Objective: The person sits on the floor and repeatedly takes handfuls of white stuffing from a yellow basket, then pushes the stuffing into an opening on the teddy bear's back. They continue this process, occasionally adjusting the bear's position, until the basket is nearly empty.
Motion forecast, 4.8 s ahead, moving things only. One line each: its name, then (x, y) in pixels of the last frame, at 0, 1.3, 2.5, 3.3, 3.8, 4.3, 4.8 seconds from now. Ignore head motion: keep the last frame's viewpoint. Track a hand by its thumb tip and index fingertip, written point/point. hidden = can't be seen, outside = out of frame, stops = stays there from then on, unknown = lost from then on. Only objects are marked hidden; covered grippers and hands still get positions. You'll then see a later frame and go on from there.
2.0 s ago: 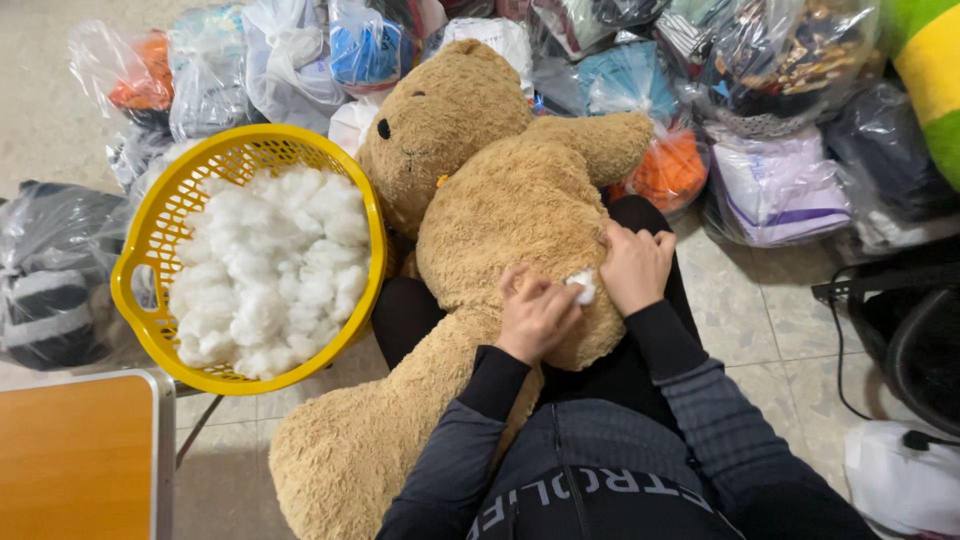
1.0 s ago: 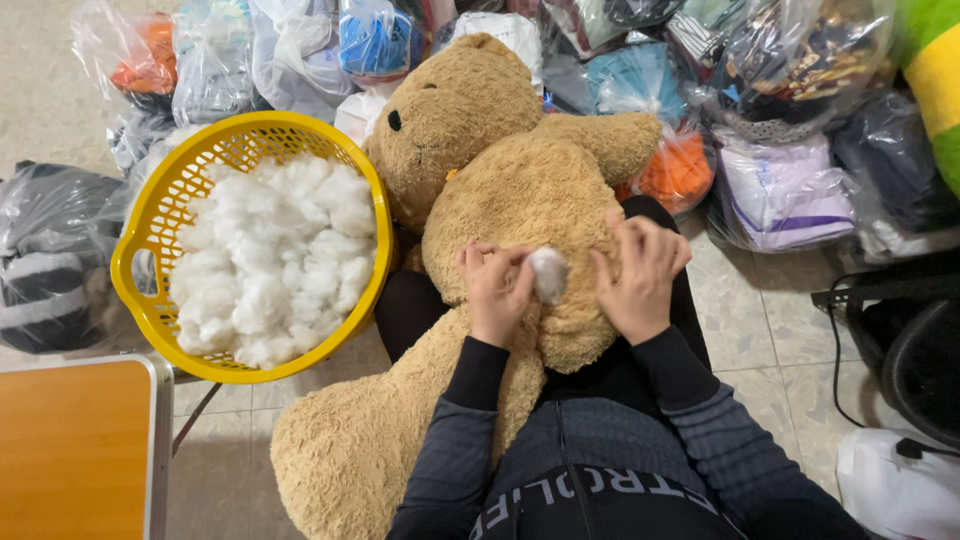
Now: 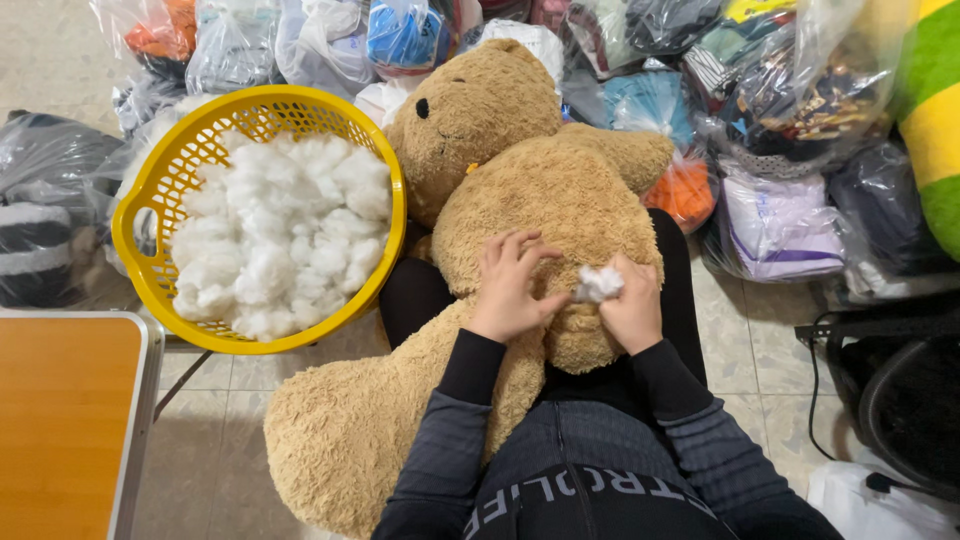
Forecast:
clump of white stuffing: (598, 283) (604, 295) (584, 287) (525, 247) (469, 243) (303, 239) hidden
left hand: (559, 293)/(554, 259) (576, 295)/(573, 290) (576, 294)/(573, 276) (526, 251)/(526, 237) (467, 240)/(467, 228) (339, 255)/(322, 265) (485, 239)/(486, 221)
right hand: (602, 290)/(608, 280) (603, 303)/(601, 289) (568, 314)/(583, 249) (568, 308)/(579, 252) (558, 294)/(559, 265) (556, 308)/(555, 289) (571, 306)/(570, 289)

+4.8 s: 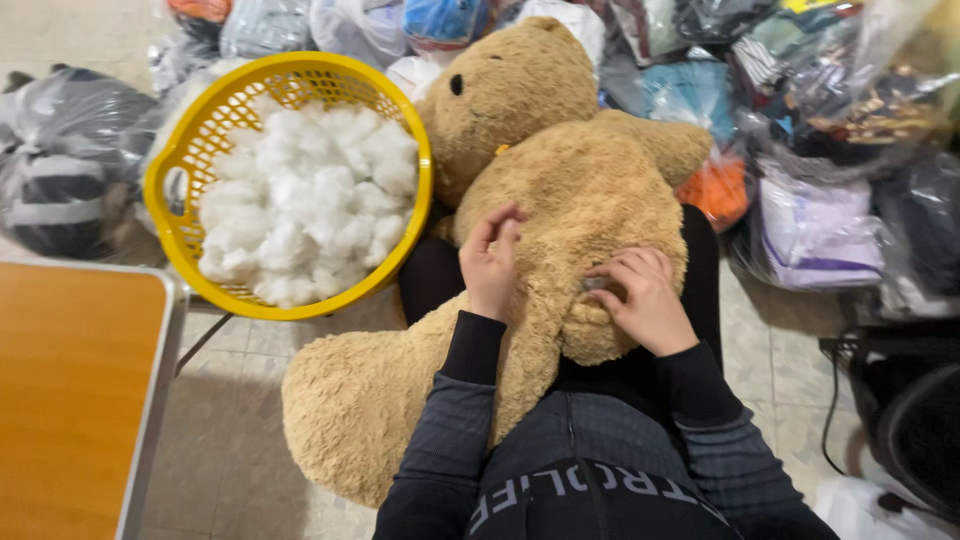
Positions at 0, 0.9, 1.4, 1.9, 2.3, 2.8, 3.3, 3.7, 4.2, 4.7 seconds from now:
left hand: (511, 221)/(513, 202) (598, 282)/(600, 261) (600, 288)/(599, 268) (599, 274)/(595, 270) (603, 288)/(607, 275) (611, 285)/(616, 273) (600, 269)/(604, 266) (574, 264)/(590, 255) (573, 259)/(586, 253) (570, 256)/(581, 248)
right hand: (593, 295)/(594, 277) (603, 304)/(602, 242) (607, 306)/(599, 242) (606, 301)/(607, 236) (611, 302)/(602, 240) (617, 298)/(605, 236) (614, 295)/(614, 230) (615, 293)/(617, 229) (600, 279)/(612, 256) (601, 274)/(607, 264)

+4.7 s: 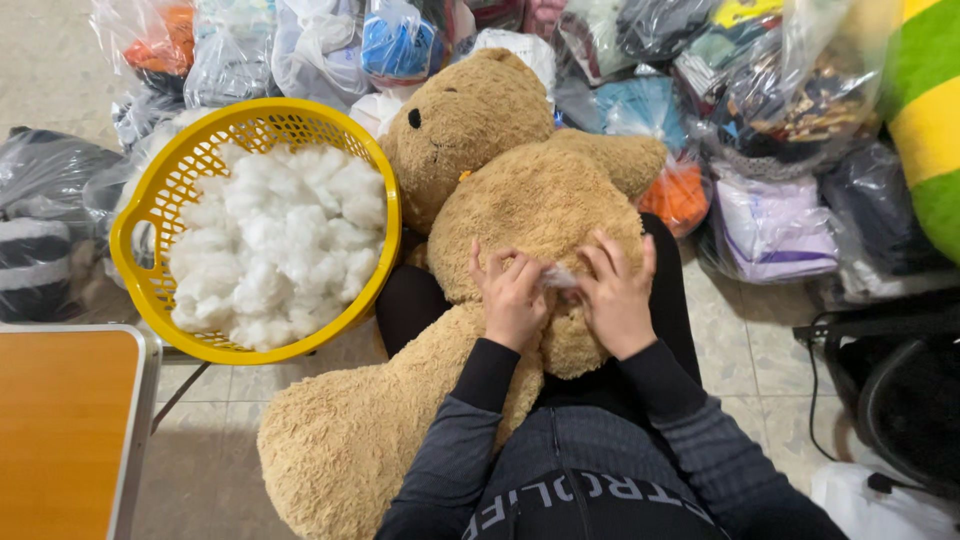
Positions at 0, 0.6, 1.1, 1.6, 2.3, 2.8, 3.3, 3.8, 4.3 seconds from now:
small tuft of white stuffing: (558, 278) (519, 272) (472, 259) (504, 271) (408, 248) hidden hidden hidden hidden
yellow plastic basket: (257, 231) (257, 231) (257, 231) (257, 231) (257, 231) (257, 231) (243, 229) (297, 231) (302, 244)
pile of white stuffing: (278, 245) (278, 245) (278, 245) (278, 245) (278, 245) (278, 245) (258, 237) (290, 227) (301, 232)
left hand: (540, 276)/(549, 268) (512, 269)/(512, 265) (491, 279)/(459, 247) (501, 270)/(494, 255) (415, 253)/(405, 236) (315, 264)/(257, 287) (347, 247)/(302, 227) (340, 271)/(291, 235) (352, 280)/(325, 270)
right hand: (573, 290)/(577, 280) (540, 271)/(533, 271) (488, 259)/(482, 246) (537, 312)/(539, 278) (431, 249)/(425, 231) (385, 314)/(361, 282) (357, 281)/(332, 249) (343, 260)/(299, 234) (374, 262)/(368, 255)

